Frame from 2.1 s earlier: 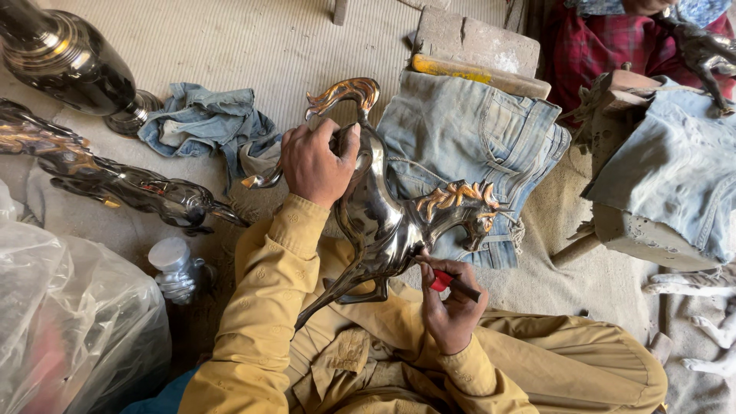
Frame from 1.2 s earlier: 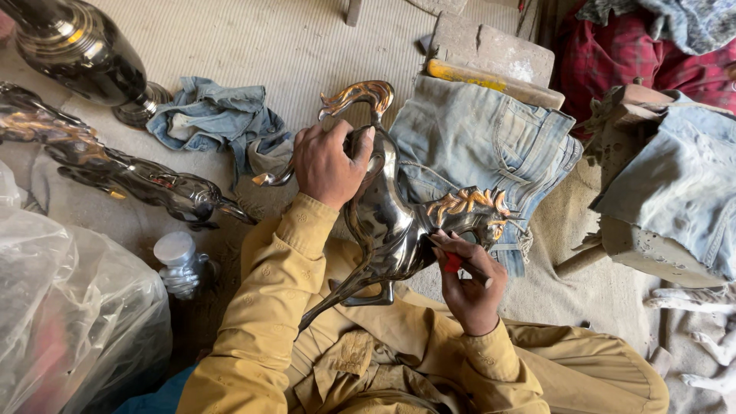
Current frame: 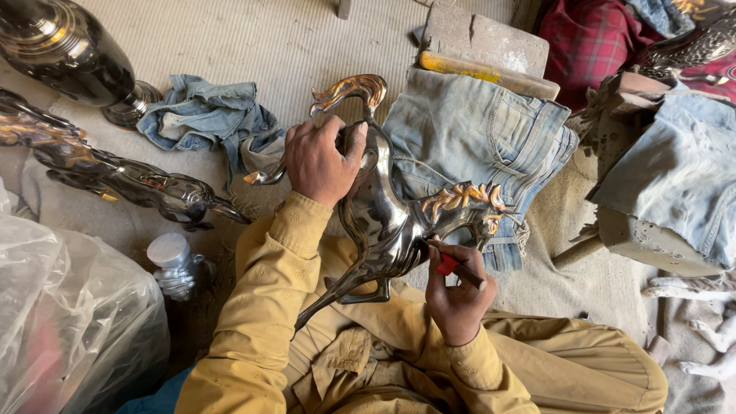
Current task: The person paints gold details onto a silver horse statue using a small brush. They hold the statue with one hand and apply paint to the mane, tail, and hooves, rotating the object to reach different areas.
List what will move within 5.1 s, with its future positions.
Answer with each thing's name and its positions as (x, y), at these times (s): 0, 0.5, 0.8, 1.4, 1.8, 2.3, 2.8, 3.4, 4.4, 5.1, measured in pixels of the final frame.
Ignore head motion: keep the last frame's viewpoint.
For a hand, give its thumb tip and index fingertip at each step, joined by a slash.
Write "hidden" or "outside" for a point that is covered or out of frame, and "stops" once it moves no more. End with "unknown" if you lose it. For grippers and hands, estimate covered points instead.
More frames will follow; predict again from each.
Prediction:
thin brush tool with red band: (455, 266) (456, 269) (453, 274) (452, 280) (453, 288) (455, 292) (448, 276) (444, 269) (450, 262) (452, 262)
right hand: (433, 251)/(441, 246) (432, 254)/(442, 253) (432, 260)/(441, 257) (432, 265)/(441, 265) (431, 273)/(440, 271) (433, 275)/(437, 274) (432, 248)/(437, 258) (428, 249)/(436, 259) (427, 249)/(436, 247) (428, 250)/(434, 247)

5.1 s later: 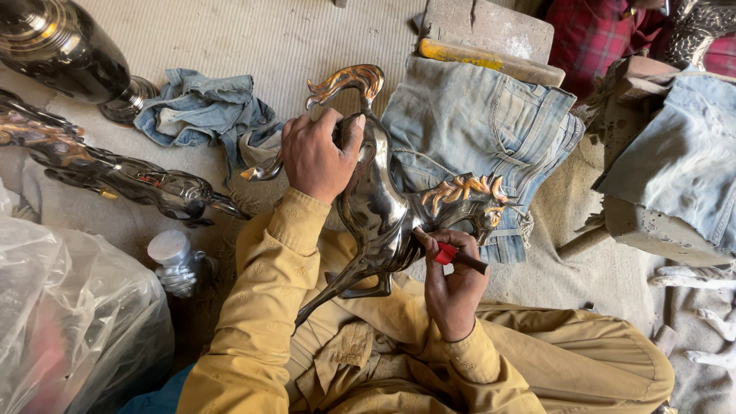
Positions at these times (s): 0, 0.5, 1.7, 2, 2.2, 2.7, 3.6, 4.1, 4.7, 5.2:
dark silver horse statue with gold mane and tail: (378, 205) (378, 204) (378, 205) (378, 205) (378, 205) (375, 205) (432, 170) (453, 191) (451, 196) (449, 197)
thin brush tool with red band: (453, 254) (453, 260) (444, 283) (440, 291) (438, 294) (442, 292) (507, 256) (547, 269) (521, 281) (520, 281)
left hand: (364, 119)/(343, 130) (362, 119)/(343, 132) (362, 120)/(343, 133) (363, 118)/(341, 130) (362, 118)/(342, 130) (362, 118)/(343, 129) (411, 90)/(386, 81) (432, 138)/(404, 105) (431, 145)/(403, 112) (429, 145)/(403, 110)
right hand: (429, 242)/(435, 239) (428, 247)/(434, 245) (422, 269)/(427, 266) (420, 274)/(426, 273) (417, 277)/(423, 277) (422, 275)/(425, 277) (489, 244)/(485, 250) (525, 254)/(533, 251) (502, 261)/(511, 260) (501, 263)/(510, 263)

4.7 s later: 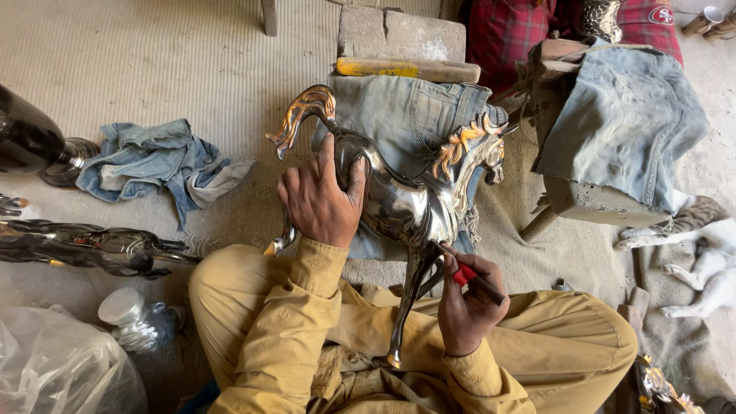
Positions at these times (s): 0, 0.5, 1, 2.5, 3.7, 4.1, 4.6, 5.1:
dark silver horse statue with gold mane and tail: (390, 205) (389, 205) (389, 204) (389, 205) (389, 205) (388, 233) (409, 210) (405, 201)
thin brush tool with red band: (471, 275) (471, 275) (460, 289) (487, 275) (533, 194) (565, 221) (601, 238) (541, 220)
left hand: (361, 159)/(327, 133) (360, 159)/(327, 130) (361, 158)/(329, 128) (361, 159)/(329, 131) (318, 157)/(304, 155) (289, 174)/(284, 166) (156, 134)/(207, 140) (276, 147)/(293, 145)
right hand: (451, 258)/(460, 255) (450, 260)/(458, 258) (445, 269)/(453, 268) (465, 260)/(471, 259) (535, 183)/(522, 179) (558, 216)/(559, 193) (623, 240)/(599, 245) (541, 221)/(529, 223)

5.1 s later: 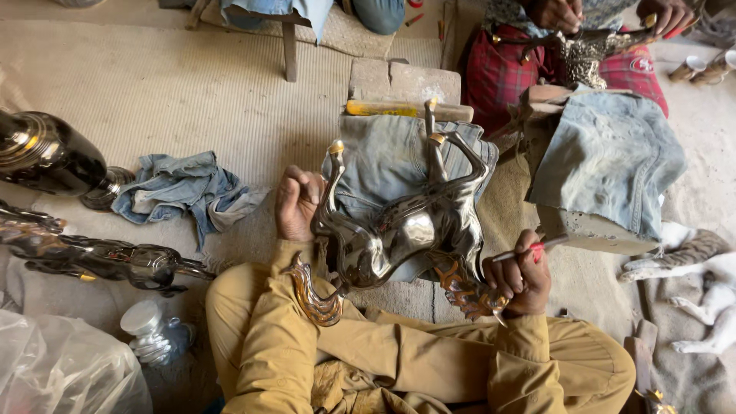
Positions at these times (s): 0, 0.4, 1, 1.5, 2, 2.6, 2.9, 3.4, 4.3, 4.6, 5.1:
dark silver horse statue with gold mane and tail: (406, 228) (409, 231) (426, 244) stops
thin brush tool with red band: (534, 247) (526, 240) (541, 303) (507, 266) (508, 256) (510, 262) (508, 276) (494, 304) (522, 238) (525, 230) (528, 241)
left hand: (293, 177)/(308, 176) (342, 211)/(338, 167) (399, 184)/(410, 188) (394, 190)/(401, 190) stops
right hand: (534, 249)/(523, 251) (517, 230)/(508, 234) (533, 289)/(520, 292) (483, 264)/(487, 257) (484, 245)/(487, 246) (485, 263)/(490, 261) (489, 278)/(490, 274) (479, 298)/(475, 292) (497, 234)/(505, 228) (501, 231)/(508, 228) (503, 241)/(511, 238)

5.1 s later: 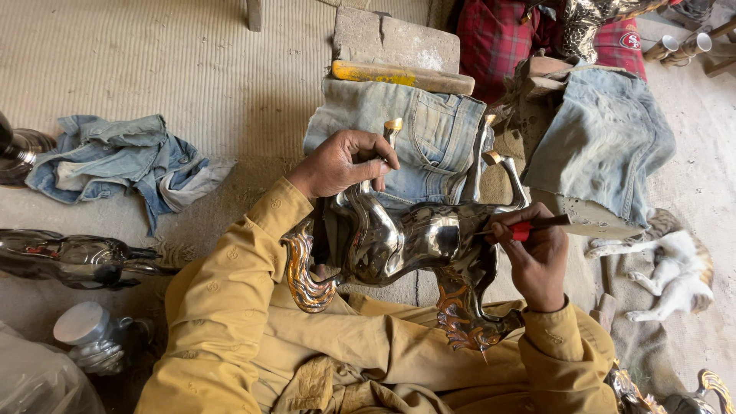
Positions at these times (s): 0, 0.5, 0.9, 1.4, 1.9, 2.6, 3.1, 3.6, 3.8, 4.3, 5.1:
thin brush tool with red band: (524, 228) (517, 260) (522, 262) (512, 270) (497, 287) (510, 258) (512, 242) (510, 244) (510, 246) (508, 260) (520, 221)
right hand: (498, 227)/(506, 224) (491, 252)/(501, 249) (493, 248)/(507, 252) (487, 258)/(502, 264) (473, 272)/(485, 278) (484, 248)/(493, 245) (485, 228)/(494, 232) (479, 239)/(491, 238) (477, 244)/(489, 243) (477, 258)/(487, 259) (487, 224)/(497, 220)

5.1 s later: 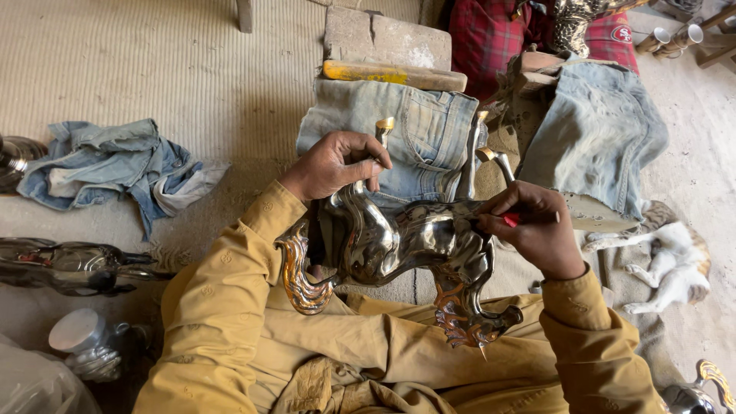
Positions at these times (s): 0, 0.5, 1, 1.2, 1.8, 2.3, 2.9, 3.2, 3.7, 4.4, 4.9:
dark silver horse statue with gold mane and tail: (417, 235) (417, 235) (417, 234) (418, 235) (418, 234) (417, 235) (417, 235) (416, 235) (416, 234) (415, 234) (396, 227)
thin brush tool with red band: (515, 217) (516, 215) (517, 217) (519, 225) (518, 244) (516, 250) (509, 263) (505, 268) (498, 274) (517, 313) (439, 331)
left hand: (379, 170)/(385, 169) (378, 169)/(385, 169) (377, 170)/(385, 169) (377, 170)/(384, 170) (377, 169)/(384, 168) (376, 169)/(383, 169) (376, 170)/(383, 170) (376, 169)/(383, 169) (376, 169)/(382, 169) (371, 180)/(386, 164) (374, 138)/(380, 133)
right hand: (482, 221)/(492, 217) (481, 221)/(494, 218) (484, 223)/(495, 220) (484, 229)/(499, 227) (485, 238)/(502, 241) (485, 240)/(502, 246) (478, 252)/(499, 259) (476, 256)/(494, 263) (469, 266)/(486, 270) (495, 298)/(508, 304) (423, 329)/(436, 327)

